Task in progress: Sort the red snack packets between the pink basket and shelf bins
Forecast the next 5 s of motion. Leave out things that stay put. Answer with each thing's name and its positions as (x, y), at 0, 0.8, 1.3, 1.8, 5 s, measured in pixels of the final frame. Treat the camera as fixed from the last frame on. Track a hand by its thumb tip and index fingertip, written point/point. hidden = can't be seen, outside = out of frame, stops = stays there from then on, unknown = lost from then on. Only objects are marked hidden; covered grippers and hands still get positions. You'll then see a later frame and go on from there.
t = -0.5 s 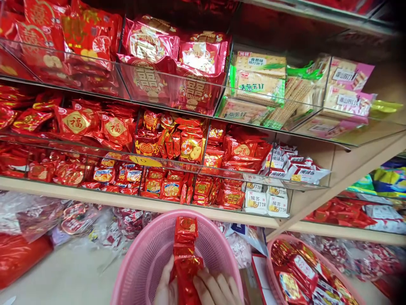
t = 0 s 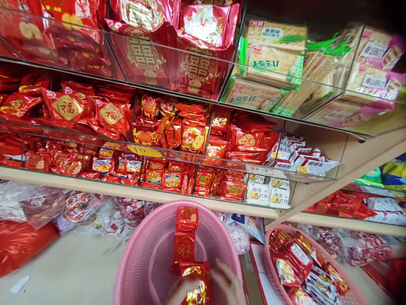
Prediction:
stack of red and gold snack packets: (189, 260) (186, 256) (186, 245) (186, 246) hidden

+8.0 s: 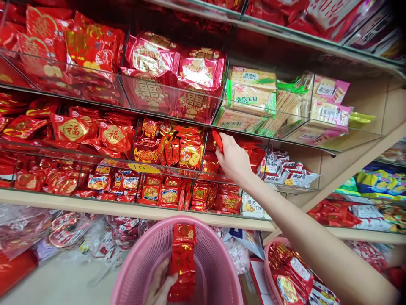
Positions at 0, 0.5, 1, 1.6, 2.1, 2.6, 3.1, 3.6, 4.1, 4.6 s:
stack of red and gold snack packets: hidden (183, 270) (182, 286) stops
red snack packet with gold lettering: (218, 141) (214, 223) (184, 261) (182, 258) (183, 261) stops
red cracker packet with blue label: (150, 191) (150, 191) (150, 191) (150, 191) (154, 191) (157, 191) (153, 214) (176, 233) (189, 245) (190, 244)
right hand: (219, 148)/(219, 135) (217, 229)/(210, 206) (191, 268)/(183, 252) (179, 290)/(182, 244) (174, 294)/(184, 250) (181, 298)/(195, 254) (194, 296)/(212, 256) (197, 261)/(205, 239) (196, 245)/(192, 242) (203, 238)/(197, 237)

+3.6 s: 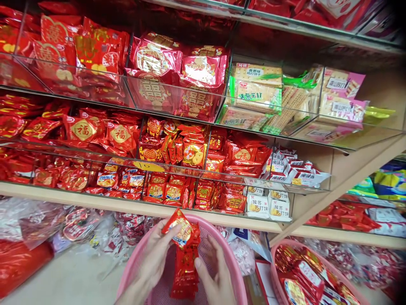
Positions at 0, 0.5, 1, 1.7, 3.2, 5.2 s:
red cracker packet with blue label: (180, 230) (192, 242) (194, 241) (198, 243) (207, 249) hidden
red cracker packet with blue label: (155, 190) (155, 190) (155, 190) (155, 190) (159, 183) (202, 243)
left hand: (180, 225)/(176, 220) (192, 236)/(187, 233) (183, 231)/(186, 234) (186, 241)/(185, 250) (171, 196)/(176, 187) (204, 235)/(204, 223)
right hand: (201, 258)/(208, 237) (199, 242)/(195, 239) (206, 236)/(200, 235) (214, 234)/(205, 229) (224, 236)/(217, 228) unknown

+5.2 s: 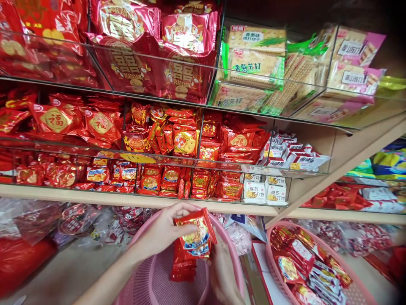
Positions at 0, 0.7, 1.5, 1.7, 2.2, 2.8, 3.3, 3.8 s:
red cracker packet with blue label: (194, 236) (196, 246) (191, 249) (192, 248) (192, 246) (188, 247) hidden hidden
red cracker packet with blue label: (150, 180) (150, 180) (150, 180) (150, 180) (151, 179) (175, 216) (190, 250) (192, 245)
left hand: (197, 226)/(198, 213) (199, 237)/(202, 230) (151, 181)/(154, 174) (154, 182)/(155, 175) (153, 182)/(154, 179) (179, 206)/(178, 204) (199, 235)/(198, 233) (193, 276)/(203, 218)

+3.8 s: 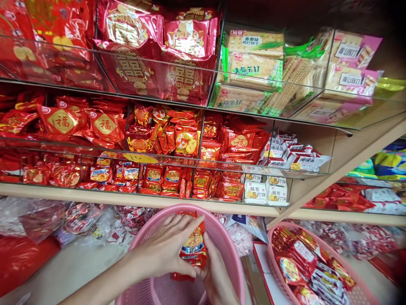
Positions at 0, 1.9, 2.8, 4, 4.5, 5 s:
red cracker packet with blue label: (193, 243) (153, 275) (164, 250) stops
right hand: (207, 236)/(200, 231) (174, 295)/(193, 250) (219, 247)/(222, 234) (200, 225)/(189, 233) (201, 226)/(185, 235) (199, 225)/(186, 236)

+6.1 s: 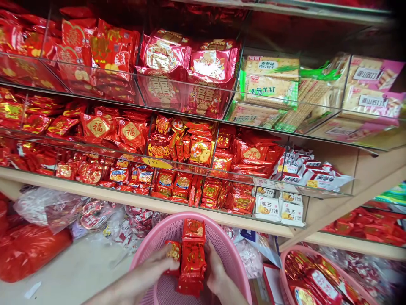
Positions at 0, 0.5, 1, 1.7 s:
left hand: (176, 247)/(179, 236) (179, 183)/(189, 174) (180, 185)/(186, 174) (179, 184)/(182, 180)
right hand: (209, 238)/(195, 243) (214, 244)/(203, 241) (215, 239)/(214, 239) (214, 240)/(214, 238)

